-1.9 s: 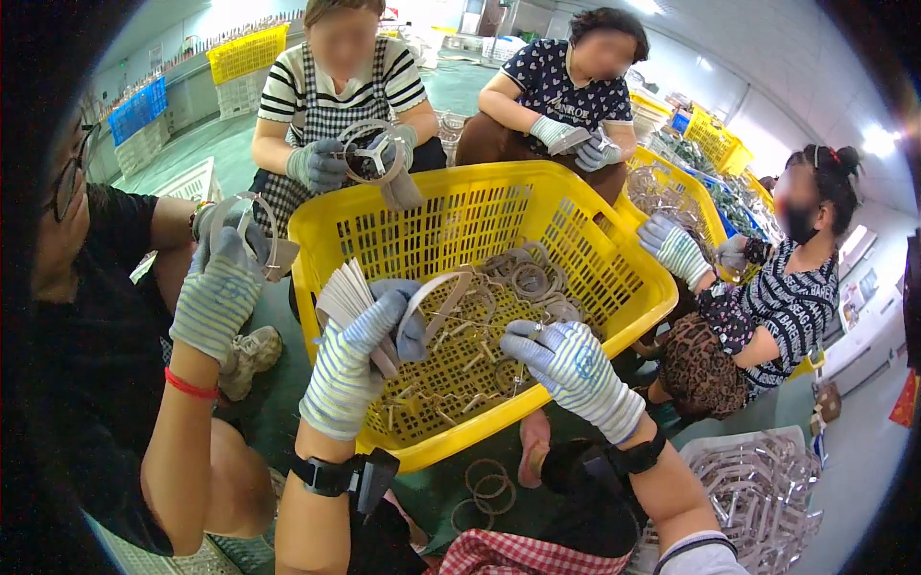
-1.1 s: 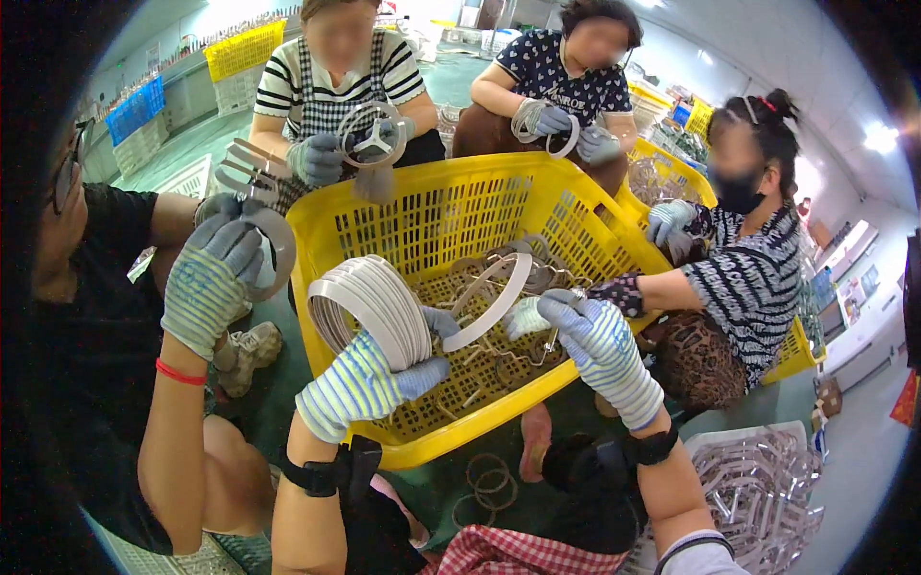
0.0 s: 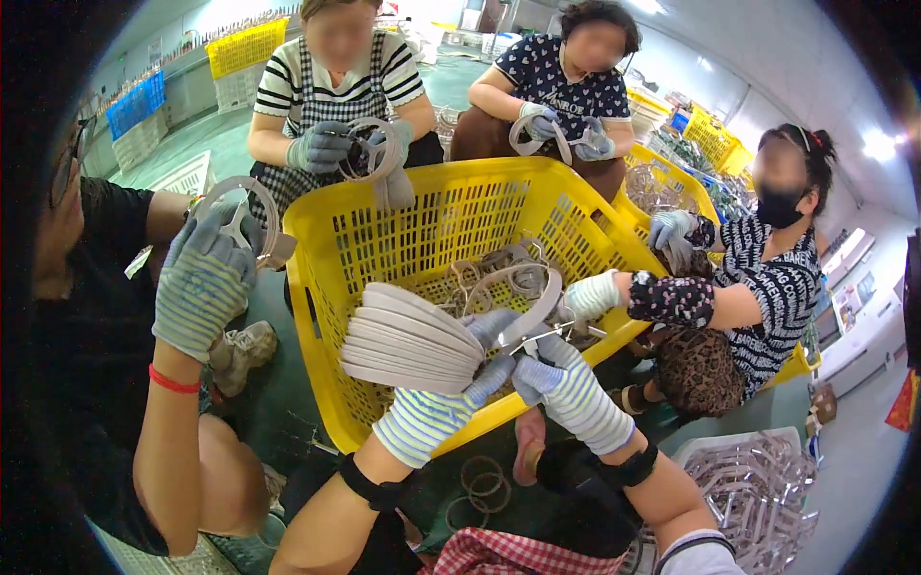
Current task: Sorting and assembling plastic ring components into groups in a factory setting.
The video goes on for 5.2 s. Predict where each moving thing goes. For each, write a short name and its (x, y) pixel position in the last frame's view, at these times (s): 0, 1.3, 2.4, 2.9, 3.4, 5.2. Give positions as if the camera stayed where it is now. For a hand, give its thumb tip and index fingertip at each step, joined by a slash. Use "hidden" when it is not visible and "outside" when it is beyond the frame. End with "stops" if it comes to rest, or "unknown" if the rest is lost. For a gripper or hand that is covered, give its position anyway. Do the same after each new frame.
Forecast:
bunch of grey plastic rings: (410, 341) (367, 319) (397, 304) (454, 348) (383, 309) (364, 293)
three-pronged metal holder: (532, 339) (504, 319) (560, 319) (546, 343) (575, 317) (538, 318)
grey plastic ring: (515, 305) (495, 297) (572, 299) (549, 336) (584, 297) (532, 315)
grey plastic ring: hidden hidden hidden hidden (505, 314) (485, 283)
left hand: (512, 368)/(500, 317) (481, 336)/(453, 288) (473, 351)/(465, 348) (509, 407)/(504, 397) (463, 344)/(475, 319) (447, 339)/(454, 288)
right hand: (517, 367)/(506, 333) (507, 337)/(499, 345) (543, 329)/(524, 320) (502, 369)/(495, 325) (558, 307)/(543, 303) (550, 327)/(541, 327)

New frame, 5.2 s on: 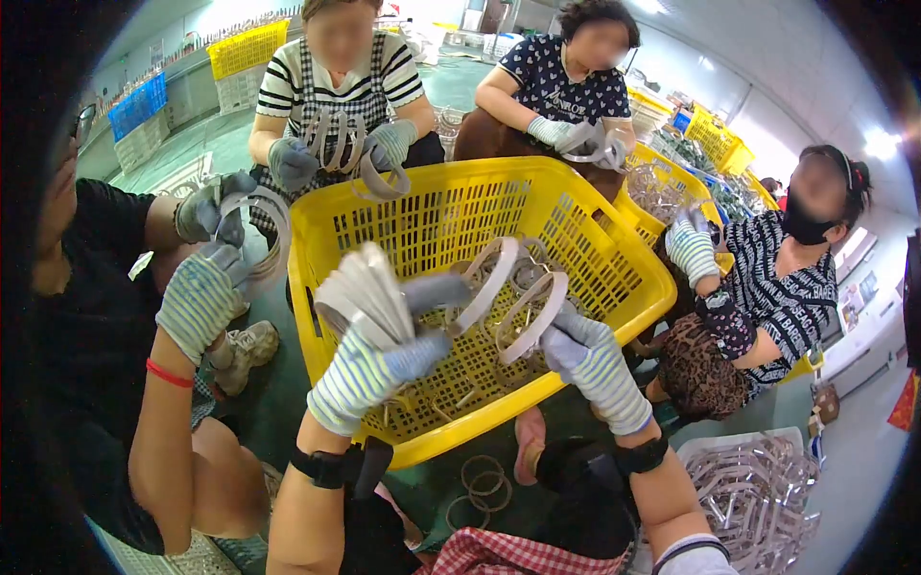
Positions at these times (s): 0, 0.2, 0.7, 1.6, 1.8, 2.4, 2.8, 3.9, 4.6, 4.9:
bunch of grey plastic rings: (363, 295) (349, 301) (367, 314) (361, 318) (376, 316) (447, 348) (442, 345) (338, 290) (315, 288) (336, 286)
three-pronged metal holder: (538, 319) (536, 339) (538, 326) (536, 323) (536, 323) (559, 338) (555, 339) (521, 338) stops
grey plastic ring: (532, 316) (530, 333) (534, 326) (541, 315) (530, 323) (563, 336) (557, 339) (524, 345) stops
grey plastic ring: (485, 285) (489, 282) (509, 284) (527, 276) (510, 285) (574, 294) (570, 297) (493, 324) stops
grey plastic ring: hidden hidden hidden hidden hidden hidden (488, 343) (430, 277) (412, 270) (446, 297)
left hand: (446, 341)/(453, 290) (427, 316)/(426, 277) (462, 338)/(460, 304) (453, 328)/(440, 282) (460, 334)/(448, 282) (515, 408)/(517, 380) (508, 410)/(516, 372) (390, 279)/(404, 291) (366, 270)/(388, 275) (400, 289)/(415, 295)
right hand: (550, 329)/(541, 329) (557, 335)/(540, 371) (550, 335)/(530, 355) (549, 333)/(528, 340) (546, 336)/(518, 360) (529, 348)/(519, 321) (512, 383)/(507, 331) (525, 370)/(519, 332) (538, 359)/(528, 349) (538, 359)/(527, 339)

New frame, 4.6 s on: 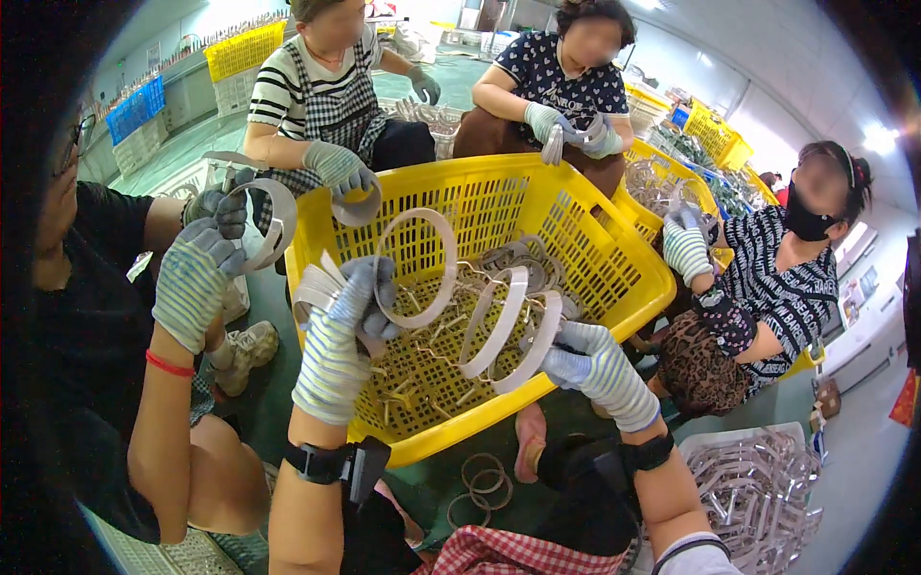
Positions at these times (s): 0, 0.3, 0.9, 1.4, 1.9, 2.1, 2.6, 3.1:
bunch of grey plastic rings: (319, 287) (341, 286) (342, 291) (347, 288) (344, 294) (345, 295) (350, 303) (343, 321)
three-pronged metal holder: (527, 339) (523, 339) (522, 338) (536, 324) (526, 327) (523, 329) (524, 317) (521, 319)
grey plastic ring: (528, 342) (523, 341) (525, 341) (543, 324) (531, 328) (527, 330) (530, 317) (525, 320)
grey plastic ring: (494, 323) (489, 323) (491, 322) (509, 302) (499, 305) (496, 308) (504, 287) (499, 296)
grey plastic ring: (416, 269) (450, 296) (466, 300) (472, 282) (465, 283) (468, 286) (484, 270) (471, 268)
left hand: (370, 270)/(392, 274) (404, 288)/(420, 295) (432, 323)/(431, 304) (444, 334)/(441, 292) (446, 334)/(448, 285) (453, 336)/(454, 282) (461, 338)/(432, 268) (447, 323)/(427, 275)
right hand: (542, 357)/(532, 347) (542, 358)/(531, 337) (544, 357)/(537, 346) (559, 331)/(547, 330) (545, 339)/(536, 347) (538, 344)/(531, 349) (551, 331)/(535, 348) (547, 332)/(533, 351)

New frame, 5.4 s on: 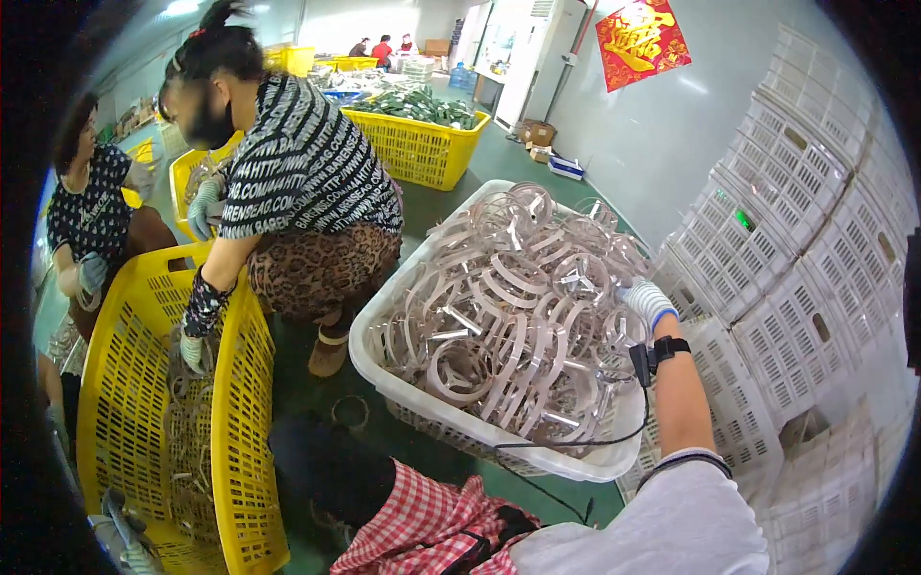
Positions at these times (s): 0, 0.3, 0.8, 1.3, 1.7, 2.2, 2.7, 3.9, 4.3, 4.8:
three-pronged metal holder: hidden hidden hidden hidden hidden (169, 473) (124, 458) (142, 445) (146, 467) (146, 458)
right hand: (613, 288)/(620, 288) (564, 258)/(574, 257) (71, 413)/(100, 429) (184, 495)/(189, 494) (210, 512)/(211, 506) (167, 465)/(169, 455) (129, 452)/(113, 439) (145, 441)/(154, 453) (141, 459)/(161, 487) (146, 455)/(150, 462)

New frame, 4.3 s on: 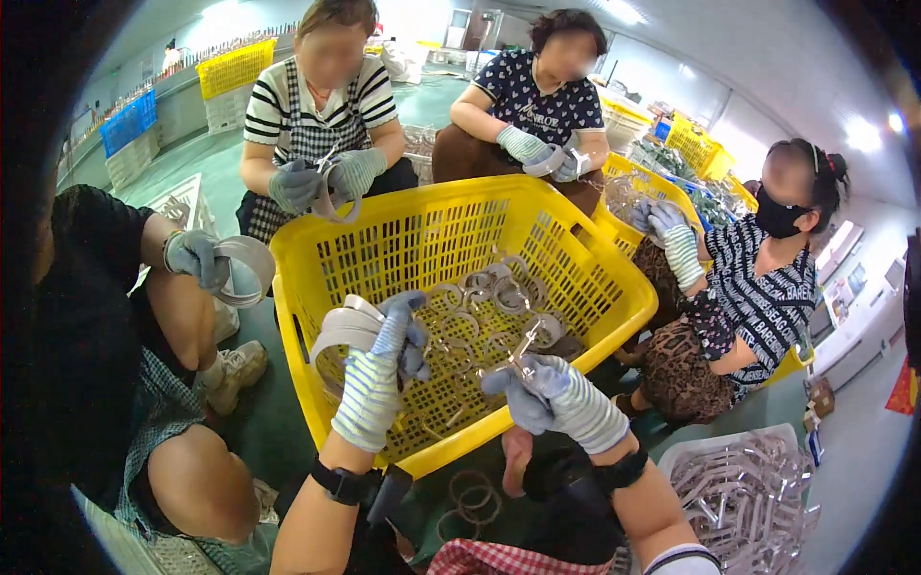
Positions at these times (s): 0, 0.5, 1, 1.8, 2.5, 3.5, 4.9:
bunch of grey plastic rings: (345, 335) (356, 337) (355, 330) (452, 370) (334, 320) (341, 330) (403, 385)
three-pronged metal holder: (515, 362) (517, 354) (519, 349) (539, 354) (554, 337) (533, 349) (525, 345)
grey plastic ring: hidden hidden hidden hidden (427, 301) (458, 313) (507, 315)
left hand: (400, 306)/(421, 308) (418, 309)/(430, 327) (402, 308)/(419, 312) (501, 394)/(507, 415) (401, 306)/(417, 307) (436, 361)/(440, 339) (490, 387)/(483, 335)
right hand: (529, 359)/(495, 382) (525, 356)/(513, 360) (530, 353)/(519, 373) (510, 377)/(499, 365) (536, 352)/(534, 341) (540, 364)/(538, 339) (543, 345)/(524, 361)

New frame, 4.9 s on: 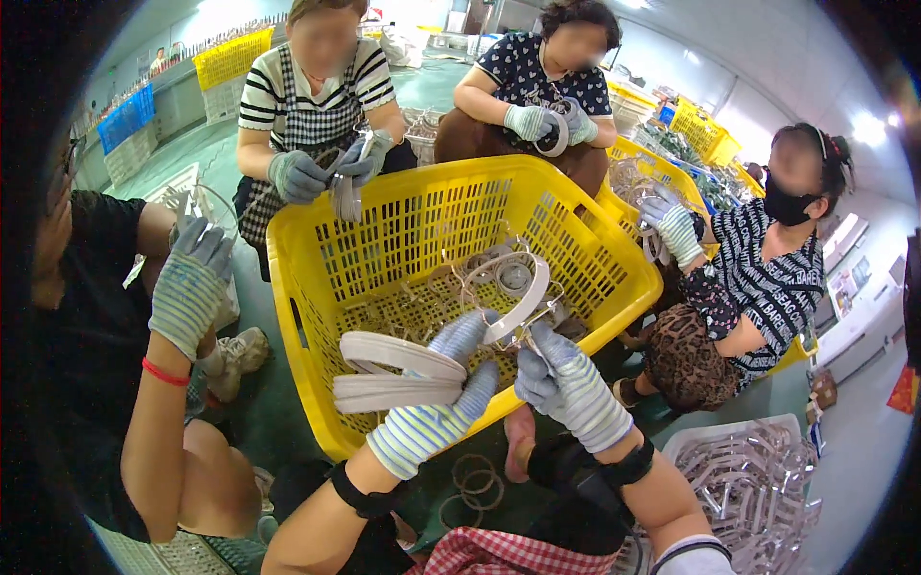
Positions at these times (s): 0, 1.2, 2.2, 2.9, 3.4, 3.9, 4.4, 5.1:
bunch of grey plastic rings: (399, 371) (365, 377) (422, 357) (371, 377) (308, 318) (321, 325) (346, 349) (351, 382)
three-pronged metal holder: (527, 328) (513, 332) (552, 361) (581, 336) (530, 345) (523, 340) stops
grey plastic ring: (508, 296) (495, 308) (559, 342) (600, 311) (529, 343) (514, 334) (526, 322) (520, 330)
grey plastic ring: hidden hidden hidden (505, 322) (419, 282) (448, 297) (479, 292) (490, 287)
left hand: (490, 372)/(482, 317) (480, 355)/(455, 295) (495, 404)/(494, 406) (468, 366)/(484, 341) (382, 280)/(399, 275) (408, 308)/(418, 298) (444, 342)/(451, 302) (450, 340)/(449, 308)
right hand: (545, 328)/(525, 345) (518, 341)/(501, 359) (511, 348)/(487, 344) (564, 309)/(546, 311) (524, 369)/(518, 336) (526, 362)/(525, 335) (533, 348)/(533, 329) (532, 340)/(522, 347)

